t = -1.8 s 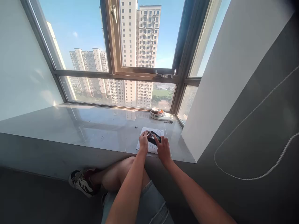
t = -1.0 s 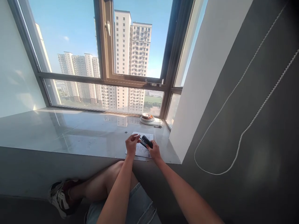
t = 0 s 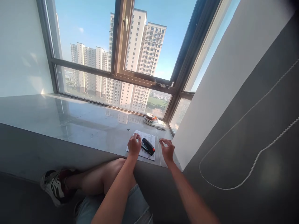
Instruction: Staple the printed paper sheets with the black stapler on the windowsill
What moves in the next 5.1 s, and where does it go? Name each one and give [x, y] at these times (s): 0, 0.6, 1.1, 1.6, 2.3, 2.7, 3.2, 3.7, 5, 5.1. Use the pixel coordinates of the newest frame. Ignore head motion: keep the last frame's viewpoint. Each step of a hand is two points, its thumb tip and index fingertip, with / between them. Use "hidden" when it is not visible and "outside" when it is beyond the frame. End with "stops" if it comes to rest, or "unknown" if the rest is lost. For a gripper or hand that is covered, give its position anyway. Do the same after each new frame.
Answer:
small strip of staples: [128, 129] [128, 129] [128, 127] hidden hidden [139, 142] [140, 142] [140, 142] hidden hidden
left hand: [140, 137]/[141, 136] [136, 146]/[135, 142] [129, 133]/[131, 130] [130, 134]/[132, 136] unknown
right hand: [160, 141]/[159, 139] [165, 144]/[163, 140] [166, 148]/[164, 148] [166, 148]/[164, 147] [147, 153]/[148, 144] [148, 153]/[148, 147] [149, 153]/[149, 146] [149, 152]/[149, 147] [148, 153]/[149, 148] [149, 155]/[149, 150]

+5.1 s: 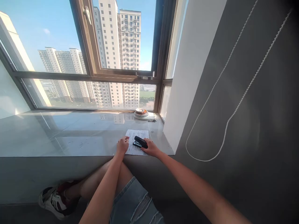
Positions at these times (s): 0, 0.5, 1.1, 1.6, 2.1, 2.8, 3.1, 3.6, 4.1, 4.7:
black stapler: [140, 142] [153, 144] [144, 143] stops
printed paper sheets: [137, 142] [137, 142] [150, 144] [143, 143] [124, 145] [141, 144] [137, 142] stops
left hand: [127, 140]/[130, 138] [128, 141]/[131, 141] [127, 141]/[130, 141] [116, 139]/[121, 136] [110, 138]/[115, 139] [131, 142]/[135, 139] [134, 144]/[136, 141] [132, 144]/[135, 142] [133, 140]/[135, 138] [132, 139]/[135, 138]
right hand: [142, 149]/[142, 144] [154, 146]/[154, 143] [150, 133]/[151, 130] [137, 131]/[138, 128] [120, 132]/[121, 127] [139, 129]/[140, 126] [146, 133]/[145, 135] [143, 144]/[141, 138] [145, 140]/[145, 140] [144, 140]/[146, 141]

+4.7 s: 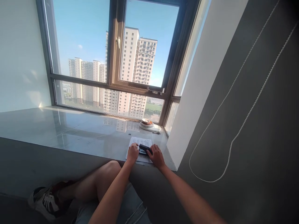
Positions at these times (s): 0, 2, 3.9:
black stapler: [145, 150] [145, 151] [142, 143]
left hand: [135, 146]/[139, 145] [129, 143]/[133, 145] [131, 142]/[132, 141]
right hand: [148, 150]/[149, 151] [153, 148]/[152, 151] [145, 147]/[140, 143]

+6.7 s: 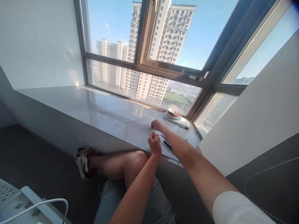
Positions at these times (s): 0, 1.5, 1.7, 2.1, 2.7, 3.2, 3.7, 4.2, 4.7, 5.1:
small strip of staples: [152, 127] [169, 138] hidden hidden hidden [174, 142] [174, 136] [173, 135] [169, 132] [168, 131]
left hand: [156, 133]/[158, 137] [162, 136]/[165, 138] [163, 137]/[165, 139] [164, 137]/[166, 139] [159, 139]/[161, 134] [163, 138]/[165, 138] [163, 134]/[164, 135] [165, 134]/[165, 133] [159, 127]/[160, 128] [157, 126]/[158, 126]
right hand: [154, 127]/[152, 127] [174, 147]/[175, 141] stops

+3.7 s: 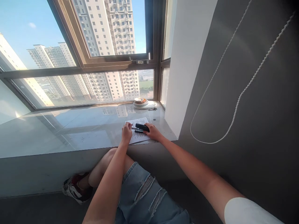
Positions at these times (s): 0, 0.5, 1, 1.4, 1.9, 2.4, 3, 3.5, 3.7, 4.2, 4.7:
small strip of staples: [131, 124] [129, 124] [126, 123] [123, 123] [124, 123] [124, 123] [130, 124] [133, 128] stops
left hand: [131, 126]/[132, 126] [132, 125]/[132, 124] [124, 121]/[126, 121] [122, 121]/[123, 121] [123, 120]/[123, 121] [122, 121]/[124, 119] [132, 124]/[130, 122] [134, 127]/[135, 125] [135, 129]/[136, 127] [135, 129]/[136, 127] [134, 130]/[134, 126]

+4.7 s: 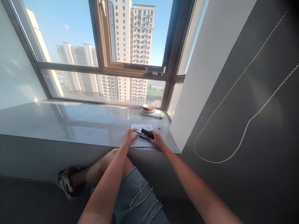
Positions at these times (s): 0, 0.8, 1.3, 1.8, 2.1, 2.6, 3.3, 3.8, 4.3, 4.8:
black stapler: [147, 134] [147, 134] [147, 134] [146, 134] [146, 134] [146, 134] [147, 134] [147, 134] [153, 143] [147, 140]
left hand: [138, 134]/[139, 130] [138, 132]/[141, 133] [135, 127]/[137, 128] [138, 132]/[140, 131] [138, 133]/[141, 132] [138, 133]/[141, 133] [137, 136]/[139, 130] [141, 135]/[143, 131] [135, 135]/[137, 135] [133, 133]/[135, 133]
right hand: [148, 138]/[148, 133] [148, 138]/[148, 133] [148, 137]/[148, 133] [148, 138]/[148, 133] [148, 137]/[148, 133] [148, 137]/[148, 133] [148, 137]/[148, 133] [148, 137]/[149, 134] [156, 145]/[158, 142] [164, 128]/[164, 127]

